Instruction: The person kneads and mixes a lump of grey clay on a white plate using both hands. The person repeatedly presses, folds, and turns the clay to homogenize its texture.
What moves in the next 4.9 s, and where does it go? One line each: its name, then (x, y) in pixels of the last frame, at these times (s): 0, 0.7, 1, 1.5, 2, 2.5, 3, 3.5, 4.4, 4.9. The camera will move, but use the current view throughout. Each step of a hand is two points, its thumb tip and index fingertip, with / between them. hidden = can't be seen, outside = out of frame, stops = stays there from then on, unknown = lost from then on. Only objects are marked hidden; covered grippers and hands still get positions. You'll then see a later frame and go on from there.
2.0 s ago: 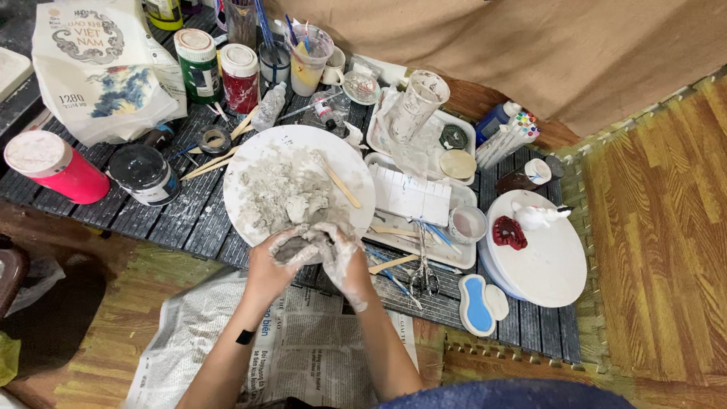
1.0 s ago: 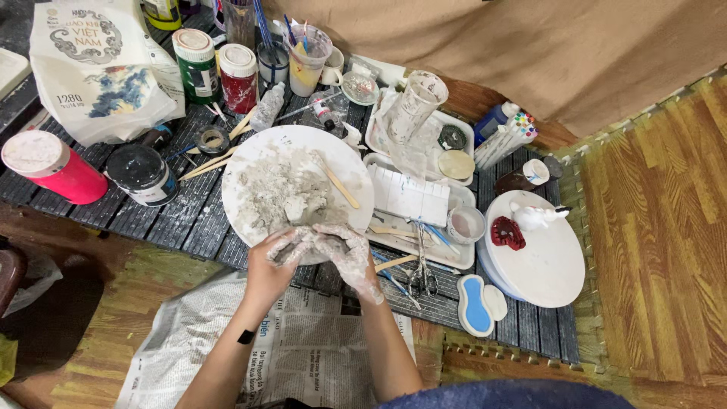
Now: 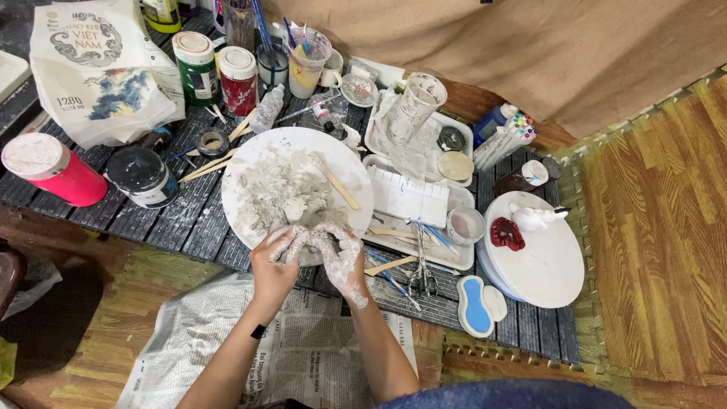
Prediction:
grey clay lump: (302, 225) (303, 226) (303, 223) (295, 213) (305, 207) (302, 204) (300, 210) (305, 215) (297, 211) (318, 205)
wooden sculpting stick: (338, 186) (338, 186) (338, 186) (338, 186) (338, 186) (338, 186) (347, 192) (358, 186) stops
left hand: (297, 250)/(294, 229) (309, 251)/(303, 232) (307, 249)/(305, 230) (273, 228)/(264, 212) (316, 227)/(305, 192) (311, 215)/(297, 188) (312, 247)/(286, 196) (278, 241)/(258, 196) (291, 235)/(263, 206) (293, 231)/(272, 201)
right hand: (317, 240)/(316, 229) (325, 239)/(323, 231) (327, 235)/(324, 225) (317, 219)/(319, 197) (322, 250)/(330, 234) (325, 250)/(333, 235) (349, 242)/(351, 233) (322, 224)/(330, 197) (297, 201)/(304, 182) (449, 214)/(401, 168)

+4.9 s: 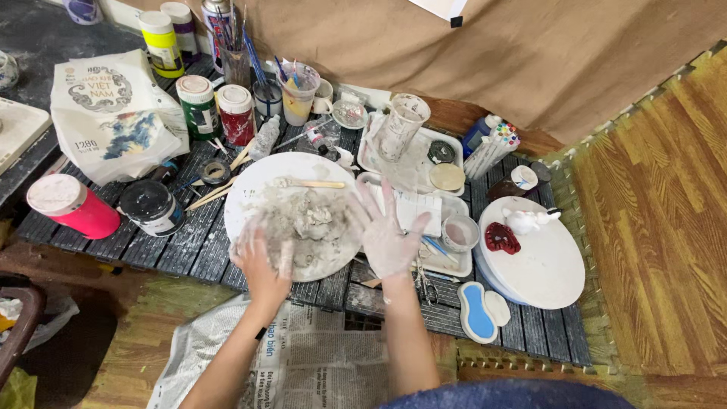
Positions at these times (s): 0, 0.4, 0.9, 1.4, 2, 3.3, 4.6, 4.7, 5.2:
grey clay lump: (311, 218) (311, 220) (317, 218) (328, 232) (316, 235) (297, 224) (289, 218) (287, 215) (294, 218)
left hand: (288, 243)/(268, 217) (316, 236)/(328, 207) (336, 225)/(329, 204) (339, 251)/(339, 219) (313, 269)/(320, 244) (288, 228)/(273, 213) (262, 231)/(260, 213) (278, 231)/(272, 210) (329, 242)/(323, 209)
right hand: (431, 214)/(385, 176) (434, 222)/(383, 188) (416, 219)/(368, 194) (348, 231)/(363, 201) (329, 249)/(350, 221) (329, 236)/(336, 222) (349, 228)/(345, 183) (388, 217)/(355, 182) (411, 219)/(368, 189)

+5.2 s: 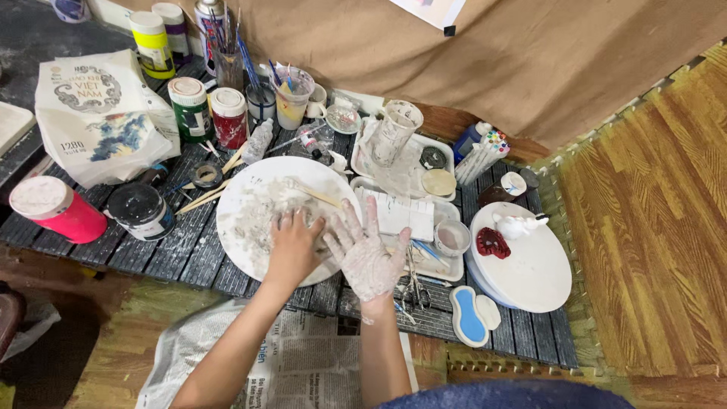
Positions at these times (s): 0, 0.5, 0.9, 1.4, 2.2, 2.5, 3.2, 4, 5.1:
grey clay lump: (293, 225) (304, 223) (309, 231) (311, 234) (304, 222) (317, 220) (300, 200) (317, 210) (311, 217)
left hand: (328, 249)/(323, 216) (332, 242)/(330, 212) (334, 234)/(335, 223) (328, 249)/(334, 231) (325, 236)/(332, 210) (311, 230)/(308, 192) (290, 240)/(267, 213) (256, 222)/(228, 198) (270, 227)/(246, 199)
right hand: (411, 228)/(369, 197) (417, 228)/(380, 197) (415, 234)/(373, 202) (397, 230)/(354, 210) (384, 228)/(366, 222) (357, 229)/(357, 214) (304, 176)/(313, 161) (338, 182)/(339, 177) (309, 212)/(313, 201)

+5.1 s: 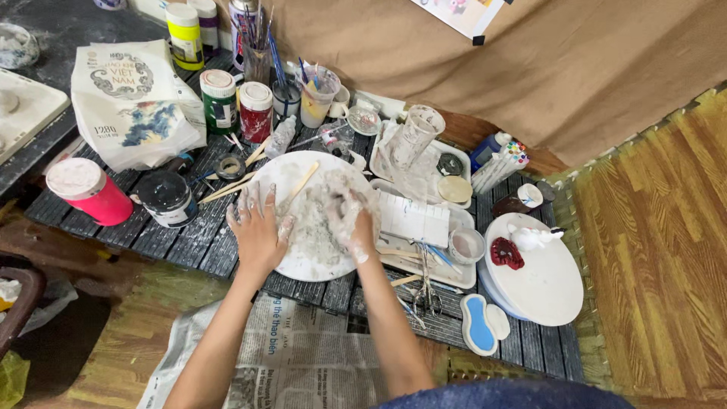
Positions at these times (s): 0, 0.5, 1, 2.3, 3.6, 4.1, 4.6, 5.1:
grey clay lump: (329, 214) (328, 212) (338, 212) (336, 207) (335, 225) (338, 227) (324, 214) (324, 222)
left hand: (290, 220)/(269, 190) (288, 220)/(271, 190) (293, 222)/(275, 192) (356, 249)/(347, 208) (363, 275)/(346, 258) (363, 271)/(349, 251) (340, 248)/(336, 228) (335, 248)/(329, 234)
right hand: (329, 208)/(332, 198) (322, 228)/(356, 191) (320, 230)/(322, 207) (453, 259)/(416, 229) (452, 284)/(403, 234) (453, 284)/(406, 237) (467, 282)/(428, 241) (456, 278)/(419, 242)

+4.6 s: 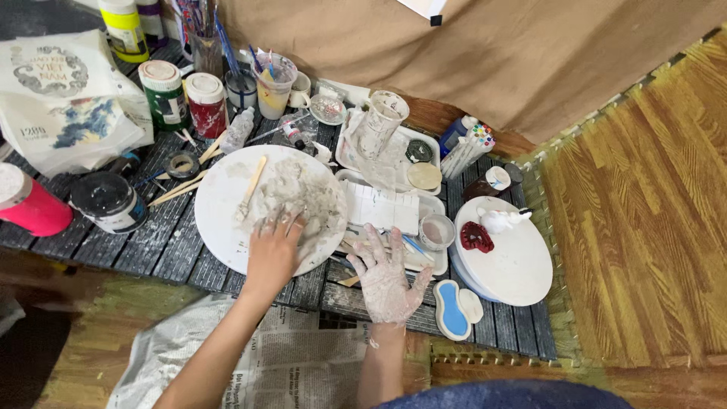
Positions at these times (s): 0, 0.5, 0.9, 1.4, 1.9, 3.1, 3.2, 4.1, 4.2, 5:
grey clay lump: (286, 207) (286, 216) (293, 223) (295, 221) stops
left hand: (305, 241)/(300, 220) (298, 242)/(292, 228) (281, 268)/(307, 255) (256, 252)/(305, 254) (256, 251)/(294, 233) (226, 243)/(264, 218) (239, 247)/(269, 222) (194, 238)/(225, 199) (202, 237)/(227, 195) (278, 235)/(267, 211)
right hand: (435, 268)/(394, 229) (424, 265)/(385, 231) (312, 266)/(313, 245) (311, 262)/(312, 254) (316, 253)/(316, 240) (297, 252)/(309, 222) (297, 253)/(303, 227) (291, 234)/(296, 210) (291, 239)/(296, 215) (307, 232)/(306, 204)

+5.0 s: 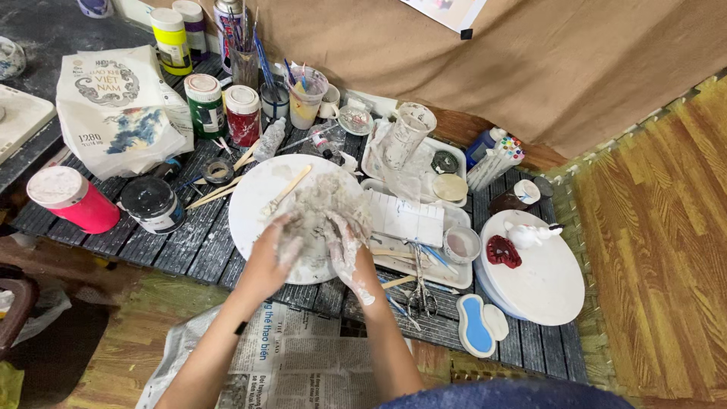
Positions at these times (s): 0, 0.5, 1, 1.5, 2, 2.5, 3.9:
left hand: (302, 239)/(293, 216) (305, 245)/(294, 217) (283, 230)/(280, 216) (280, 240)/(273, 220) (280, 243)/(274, 220) (276, 247)/(270, 220) (310, 253)/(303, 230)
right hand: (330, 238)/(330, 211) (316, 238)/(319, 212) (316, 235)/(333, 201) (296, 246)/(321, 209) (418, 227)/(369, 193) (303, 235)/(315, 203) (396, 243)/(364, 217)

